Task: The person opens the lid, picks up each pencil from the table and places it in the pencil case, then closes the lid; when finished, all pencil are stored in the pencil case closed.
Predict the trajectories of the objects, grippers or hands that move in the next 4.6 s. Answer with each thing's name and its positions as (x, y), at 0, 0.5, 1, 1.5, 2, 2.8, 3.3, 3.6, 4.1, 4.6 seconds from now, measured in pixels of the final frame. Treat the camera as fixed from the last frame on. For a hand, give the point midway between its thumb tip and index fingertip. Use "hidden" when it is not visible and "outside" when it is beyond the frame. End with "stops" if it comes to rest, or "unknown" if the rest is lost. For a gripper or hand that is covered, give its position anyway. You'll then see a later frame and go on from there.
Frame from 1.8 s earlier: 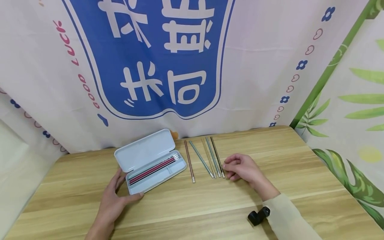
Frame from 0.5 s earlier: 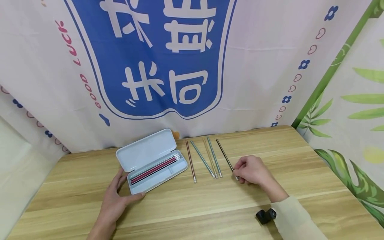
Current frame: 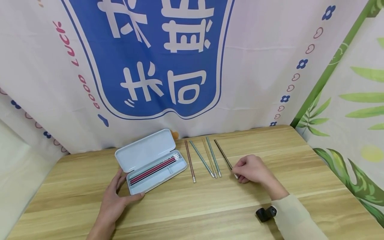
black striped pencil: (226, 159) (225, 158) (226, 151) (221, 144) (193, 142) (158, 155) (156, 162) (154, 163) (152, 165) (151, 166)
right hand: (228, 172) (230, 169) (231, 164) (226, 158) (208, 151) (175, 150) (170, 152) (169, 151) (166, 153) (165, 154)

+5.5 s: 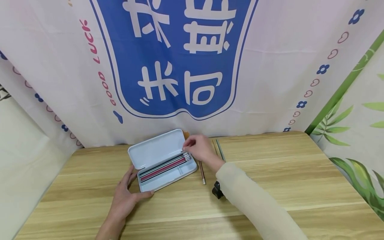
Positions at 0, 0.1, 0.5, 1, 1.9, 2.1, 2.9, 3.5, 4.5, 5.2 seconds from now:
teal striped pencil: (221, 152) (221, 152) (221, 152) (221, 152) (221, 152) (221, 152) (239, 163) (246, 166) (247, 163) (250, 147)
right hand: (178, 148) (180, 143) (199, 131) (219, 155) (224, 166) (224, 167) (226, 173) (233, 174) (236, 170) (240, 159)

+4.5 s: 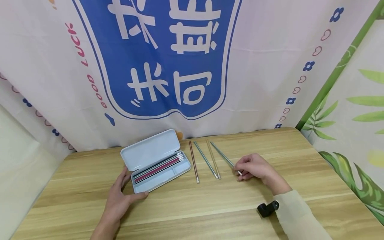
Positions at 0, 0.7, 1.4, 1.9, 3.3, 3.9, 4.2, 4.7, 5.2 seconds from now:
teal striped pencil: (226, 159) (229, 143) (224, 144) (221, 141) (166, 160) (158, 167) (156, 172) stops
right hand: (229, 168) (232, 157) (228, 157) (227, 155) (184, 154) (171, 158) (170, 160) (169, 162) (174, 152)

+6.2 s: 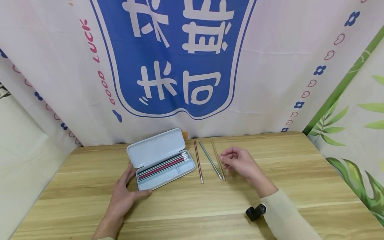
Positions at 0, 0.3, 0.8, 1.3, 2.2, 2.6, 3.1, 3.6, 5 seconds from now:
yellow pencil: (218, 159) (218, 159) (218, 159) (219, 160) (225, 161) (227, 161) (227, 163) (228, 162) (221, 148)
right hand: (215, 157) (216, 159) (218, 161) (216, 168) (226, 172) (228, 173) (229, 173) (230, 171) (225, 159)

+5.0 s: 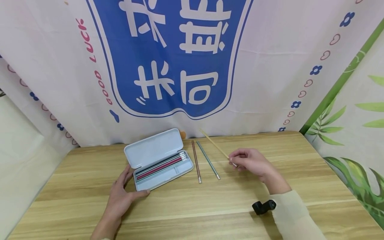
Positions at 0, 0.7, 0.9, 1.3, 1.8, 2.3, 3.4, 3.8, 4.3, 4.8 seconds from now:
yellow pencil: (218, 148) (189, 150) (184, 152) (174, 155) (161, 165) (160, 170) stops
right hand: (223, 159) (205, 152) (200, 151) (189, 150) (174, 155) (171, 159) (204, 158) (205, 161) (208, 168) (211, 169)

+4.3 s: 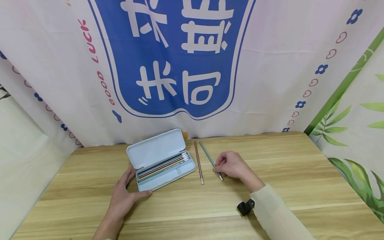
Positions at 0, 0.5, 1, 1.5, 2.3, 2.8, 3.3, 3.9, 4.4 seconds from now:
teal striped pencil: (211, 161) (213, 162) (216, 159) (218, 149) (183, 152) (164, 161) (161, 165) stops
right hand: (210, 168) (214, 170) (216, 166) (219, 158) (198, 152) (177, 153) (169, 156) (169, 160) (171, 155)

